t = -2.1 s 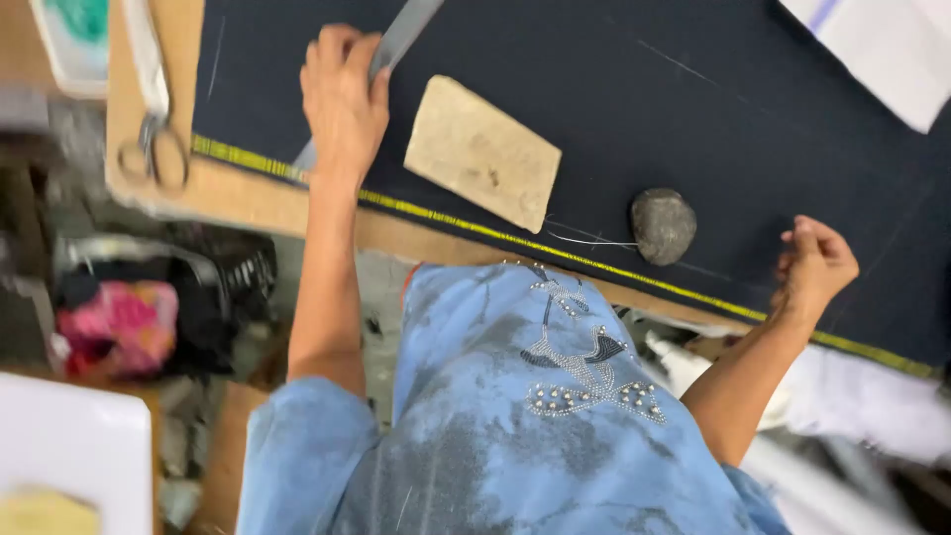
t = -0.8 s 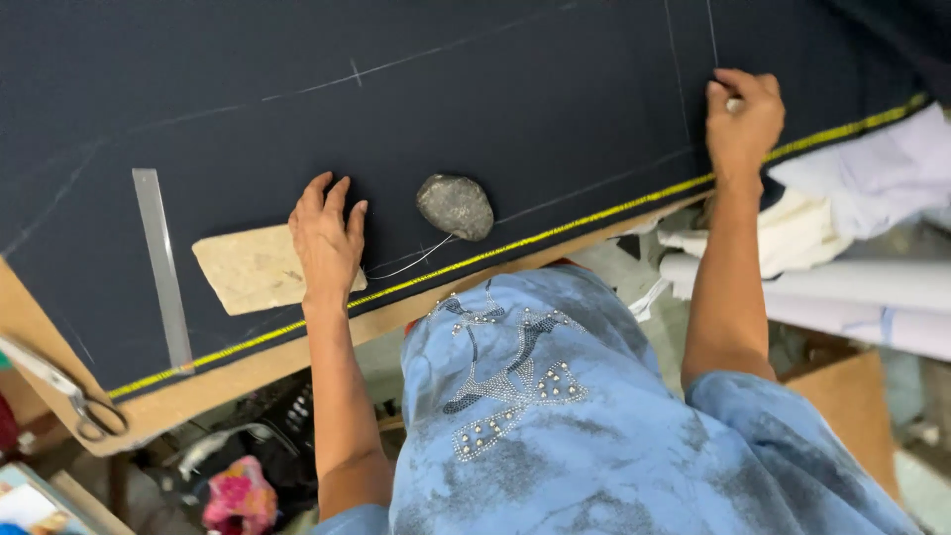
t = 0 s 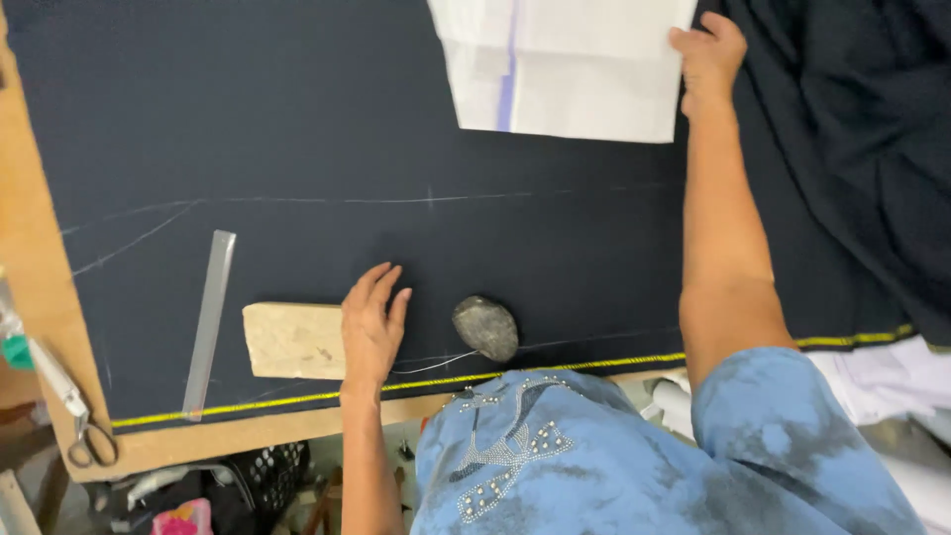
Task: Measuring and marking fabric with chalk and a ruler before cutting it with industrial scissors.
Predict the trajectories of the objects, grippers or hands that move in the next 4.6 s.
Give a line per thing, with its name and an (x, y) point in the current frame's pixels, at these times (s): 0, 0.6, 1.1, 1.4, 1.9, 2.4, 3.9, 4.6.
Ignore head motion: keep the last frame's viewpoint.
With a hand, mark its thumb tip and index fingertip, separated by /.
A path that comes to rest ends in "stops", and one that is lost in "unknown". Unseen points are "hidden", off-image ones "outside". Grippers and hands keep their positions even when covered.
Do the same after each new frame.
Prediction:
metal ruler: (208, 324) (208, 324) (208, 324) (208, 324) (216, 309) (224, 295) (146, 420) (273, 362)
white tailor's chalk: (742, 298) (743, 295) (743, 295) (743, 295) (743, 295) (743, 295) (591, 261) (311, 334)
white paper pattern: (562, 62) outside outside outside outside hidden hidden hidden
round gray stone: (486, 327) (486, 327) (486, 327) (486, 327) (486, 327) (486, 327) (486, 327) (447, 331)
left hand: (405, 291)/(398, 270) (437, 203)/(436, 182) (371, 269)/(356, 251) (330, 376)/(323, 368) (231, 375)/(208, 376) (225, 356)/(203, 356) (187, 454)/(219, 443) (292, 386)/(293, 373)
right hand: (669, 29)/(703, 11) outside (407, 155)/(397, 141) (484, 242)/(475, 240) (473, 333)/(464, 309) (647, 340)/(660, 322) (608, 255)/(607, 244) (411, 337)/(441, 297)

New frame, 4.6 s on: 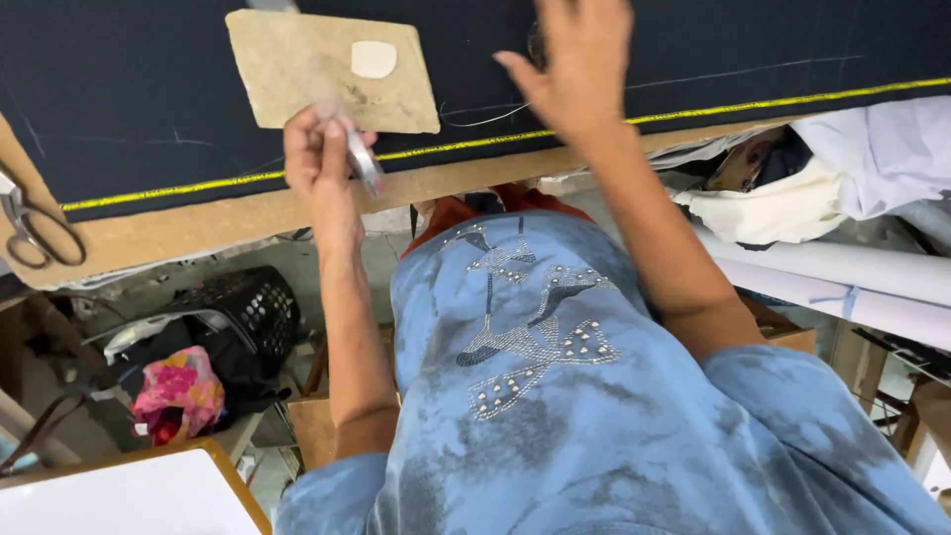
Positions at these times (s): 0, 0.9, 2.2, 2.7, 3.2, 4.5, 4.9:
metal ruler: (308, 71) (372, 105) (557, 56) outside outside outside outside
round gray stone: (541, 42) outside outside stops
flat beige stone slab: (336, 71) (336, 71) hidden (359, 48) (339, 41) stops
large tailor's scissors: (21, 211) (21, 211) (21, 211) (21, 211) (12, 236) (808, 150) (869, 199)
left hand: (333, 123)/(327, 111) (397, 124)/(382, 106) unknown
right hand: (493, 49)/outside outside (547, 82)/(551, 91) (508, 42)/(517, 41) (515, 10)/outside (742, 221)/(748, 220) (841, 239)/(838, 263)

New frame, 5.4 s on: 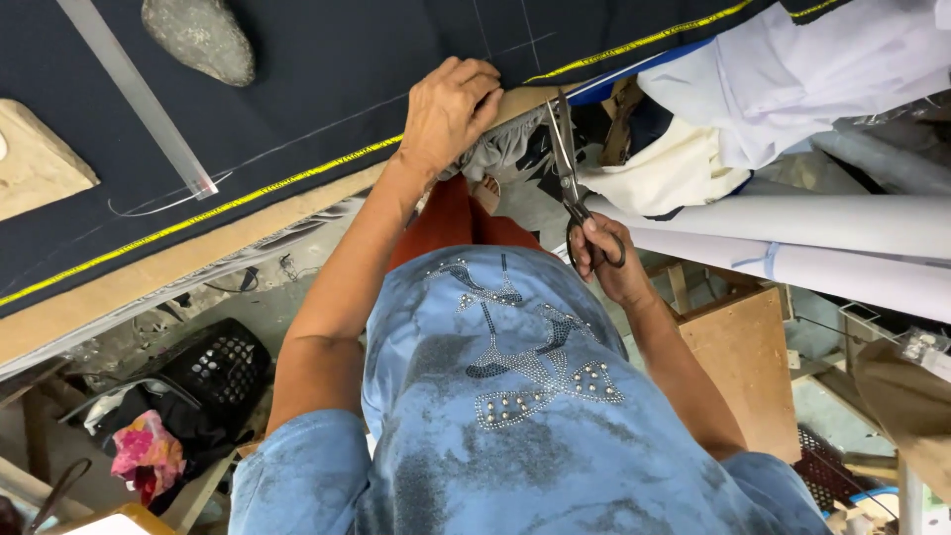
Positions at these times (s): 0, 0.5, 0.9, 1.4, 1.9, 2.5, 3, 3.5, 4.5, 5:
large tailor's scissors: (571, 186) (564, 164) (563, 148) (561, 140) (556, 137) (559, 144) (558, 136) (550, 106) (543, 66) (533, 27)
left hand: (499, 90)/(497, 87) (495, 62)/outside (512, 84)/(515, 8) (513, 81)/(515, 10) (513, 86)/(515, 9) (514, 85)/(515, 9) (509, 89)/(516, 8) (509, 86)/(515, 6) (508, 88)/(513, 3) outside
right hand: (584, 220)/(581, 247) (573, 214)/(576, 229) (561, 207)/(579, 223) (554, 200)/(583, 216) (550, 198)/(573, 215) (550, 205)/(588, 216) (559, 188)/(570, 206) (543, 168)/(581, 186) (533, 138)/(572, 153) (529, 95)/(568, 121)

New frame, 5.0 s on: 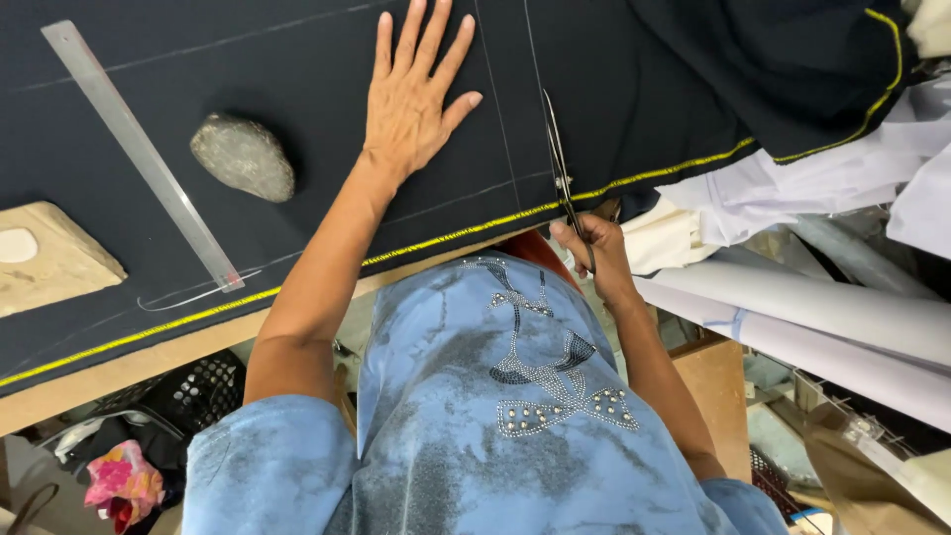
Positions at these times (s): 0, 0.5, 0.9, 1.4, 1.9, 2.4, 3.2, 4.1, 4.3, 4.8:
large tailor's scissors: (563, 181) (557, 173) (553, 142) (551, 123) (545, 112) (541, 84) (539, 70) (541, 76) (546, 78) (609, 119)
right hand: (553, 226)/(585, 251) (542, 222)/(579, 245) (539, 190)/(573, 219) (539, 170)/(564, 202) (528, 165)/(568, 192) (523, 134)/(567, 165) (524, 123)/(562, 154) (523, 137)/(551, 160) (534, 128)/(556, 160) (643, 140)/(678, 152)

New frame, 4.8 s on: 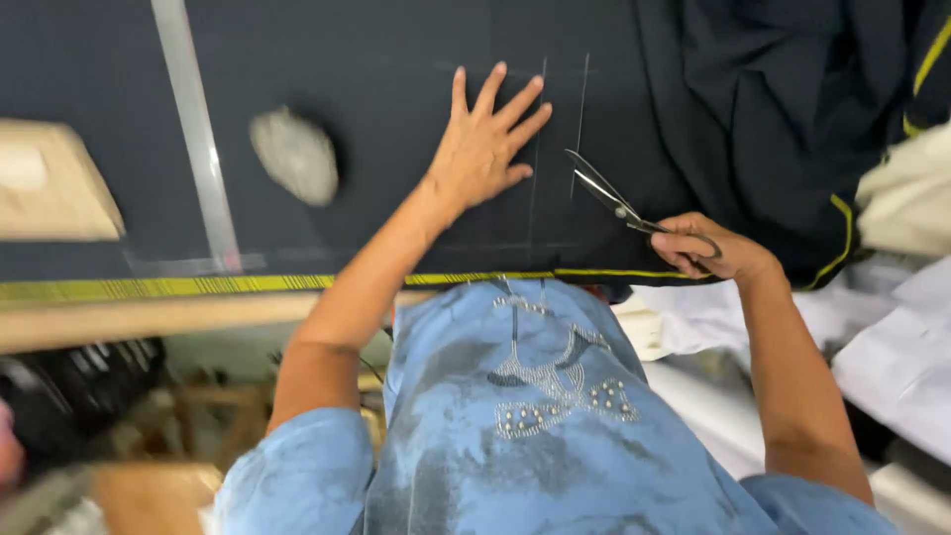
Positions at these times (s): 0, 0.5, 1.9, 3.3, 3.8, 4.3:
large tailor's scissors: (627, 214) (649, 210) (631, 244) (622, 246) (621, 246) (616, 237)
left hand: (530, 173)/(552, 106) (528, 222)/(518, 206) (569, 267)/(550, 263) stops
right hand: (653, 240)/(678, 258) (685, 229)/(717, 225) (669, 270)/(707, 252) (658, 274)/(694, 255) (660, 275)/(697, 255) (655, 261)/(685, 249)

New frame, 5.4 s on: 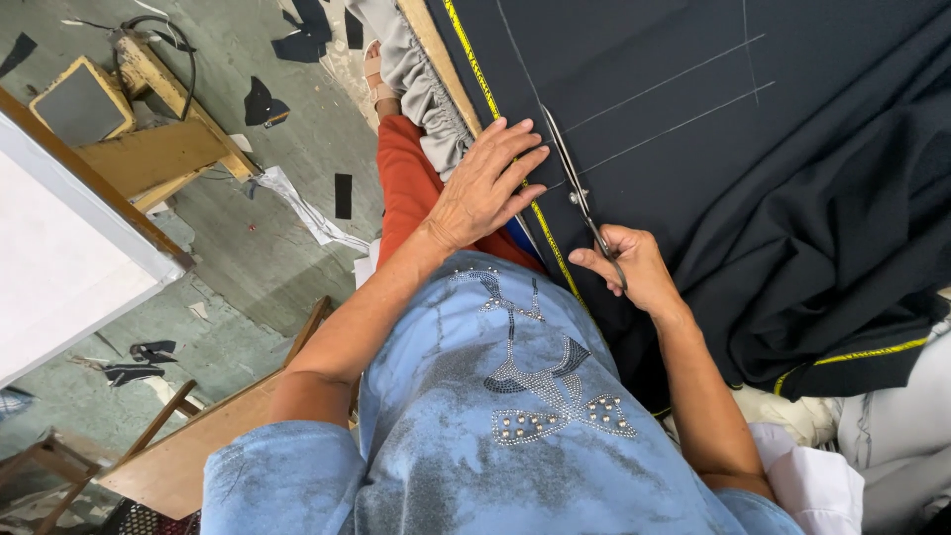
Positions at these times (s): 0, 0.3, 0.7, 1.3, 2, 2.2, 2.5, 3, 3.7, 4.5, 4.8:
large tailor's scissors: (578, 196) (577, 193) (568, 171) (565, 167) (555, 140) (556, 139) (555, 139) (547, 113) (542, 113) (526, 75) (526, 73)
left hand: (548, 184)/(550, 148) (514, 122)/(491, 53) (516, 126)/(486, 51) (517, 125)/(487, 50) (515, 127)/(489, 51) (516, 127)/(490, 50) (516, 125)/(490, 51) (516, 123)/(493, 46) (468, 5)/outside stops
right hand: (571, 255)/(599, 268) (572, 245)/(616, 263) (563, 223)/(606, 244) (561, 219)/(602, 239) (553, 191)/(593, 214) (554, 191)/(591, 213) (546, 200)/(593, 216) (545, 168)/(570, 196) (536, 170)/(587, 190) (520, 136)/(566, 160) (519, 135)/(571, 156)

